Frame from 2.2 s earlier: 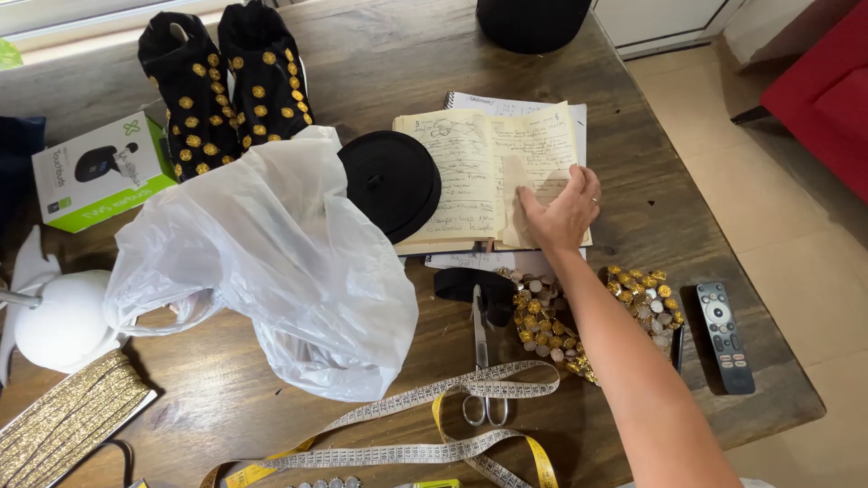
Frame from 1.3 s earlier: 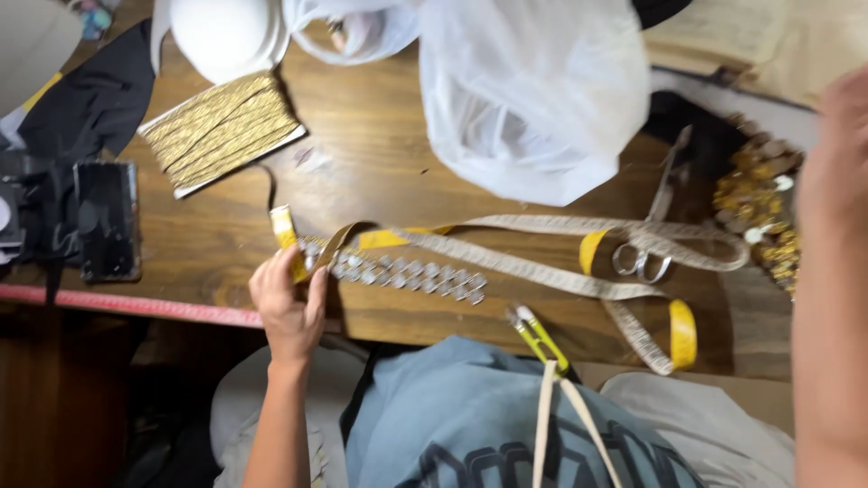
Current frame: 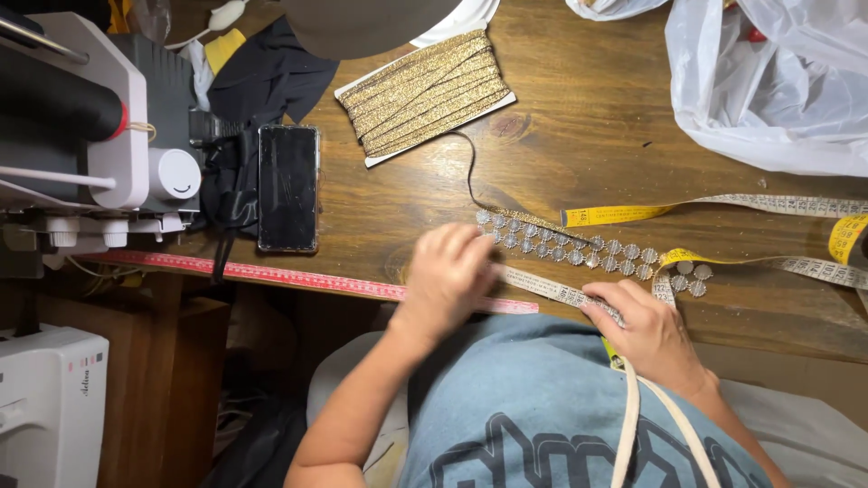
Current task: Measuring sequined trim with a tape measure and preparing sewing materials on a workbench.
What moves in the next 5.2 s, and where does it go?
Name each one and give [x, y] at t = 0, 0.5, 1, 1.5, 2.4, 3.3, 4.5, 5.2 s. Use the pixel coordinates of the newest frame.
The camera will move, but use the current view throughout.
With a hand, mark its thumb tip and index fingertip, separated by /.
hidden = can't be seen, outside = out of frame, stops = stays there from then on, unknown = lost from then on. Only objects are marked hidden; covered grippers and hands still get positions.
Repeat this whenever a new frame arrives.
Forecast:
yellow and white tape measure: [678, 258] [696, 255] [719, 260] [731, 259] [748, 263] [746, 261] [679, 307] [678, 293]
left hand: [506, 280]/[491, 245] [547, 312]/[511, 238] [564, 317]/[541, 248] [576, 323]/[543, 247] [640, 343]/[619, 264] [680, 369]/[665, 298] [489, 256]/[488, 244] [489, 238]/[472, 256]
right hand: [590, 306]/[585, 289] [596, 309]/[594, 297] [618, 308]/[604, 284] [617, 307]/[606, 285] [613, 316]/[612, 295] [630, 333]/[641, 324] [685, 333]/[690, 301] [717, 304]/[719, 302]

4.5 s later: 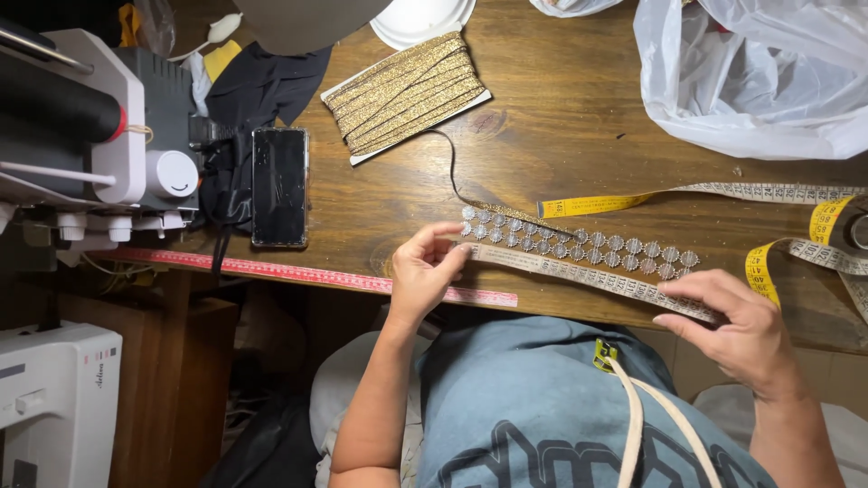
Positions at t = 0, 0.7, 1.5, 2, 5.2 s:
yellow and white tape measure: [651, 293] [654, 281] [660, 282] [662, 271] [840, 229]
left hand: [467, 247]/[466, 236] [467, 230]/[453, 249] [468, 230]/[457, 221] [472, 237]/[455, 231] unknown
right hand: [660, 320]/[664, 288] [698, 293]/[701, 291] [703, 287]/[710, 287] [709, 273]/[716, 275] outside

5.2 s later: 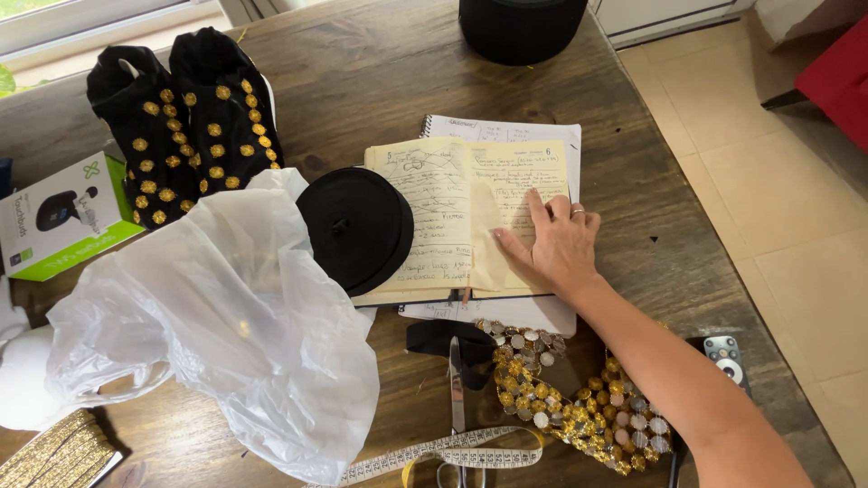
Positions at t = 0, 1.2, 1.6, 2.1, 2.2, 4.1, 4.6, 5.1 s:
yellow and white tape measure: [454, 447] [454, 447] [454, 447] [454, 447] [454, 447] [454, 447] [454, 447] outside

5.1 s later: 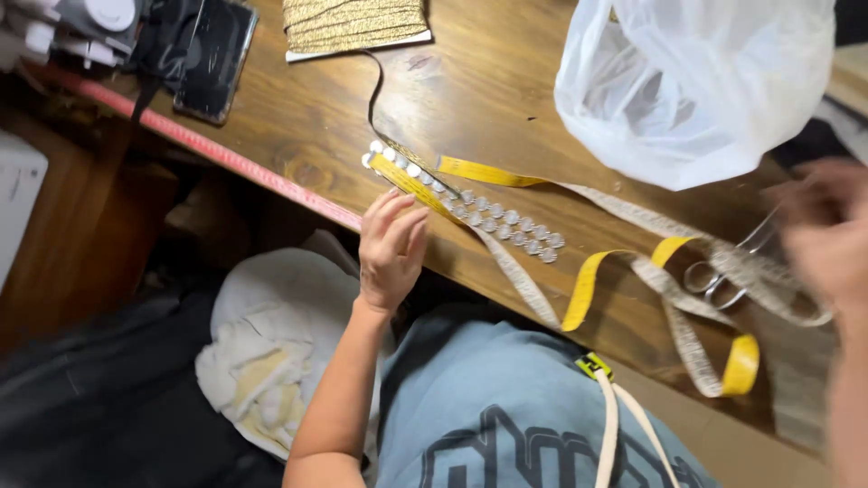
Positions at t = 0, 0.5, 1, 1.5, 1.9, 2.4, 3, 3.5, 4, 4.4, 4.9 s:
yellow and white tape measure: [586, 282] [505, 266] [553, 266] [561, 271] [565, 270] [566, 274] [604, 278] stops
left hand: [422, 224]/[425, 210] [405, 254]/[399, 230] [406, 265]/[393, 232] [404, 263]/[392, 229] [401, 258]/[391, 228] [400, 255]/[392, 231] [567, 316]/[575, 281] stops

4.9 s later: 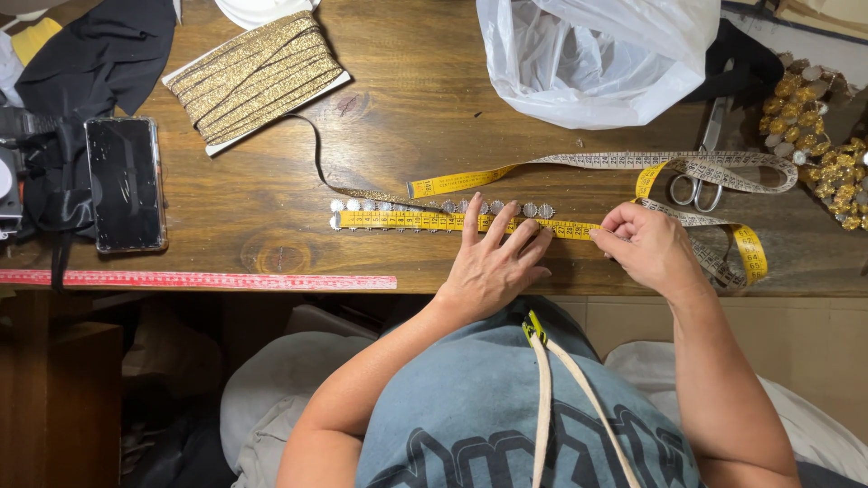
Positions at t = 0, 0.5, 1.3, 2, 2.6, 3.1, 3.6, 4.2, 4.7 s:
left hand: [552, 270]/[549, 232] [551, 269]/[550, 232] [551, 269]/[550, 232] [545, 236]/[555, 214] [550, 233]/[544, 222] stops
right hand: [593, 239]/[602, 240] [588, 236]/[590, 233] [587, 232]/[592, 227] [594, 230]/[591, 226] [593, 228]/[589, 225] [590, 230]/[587, 227] stops

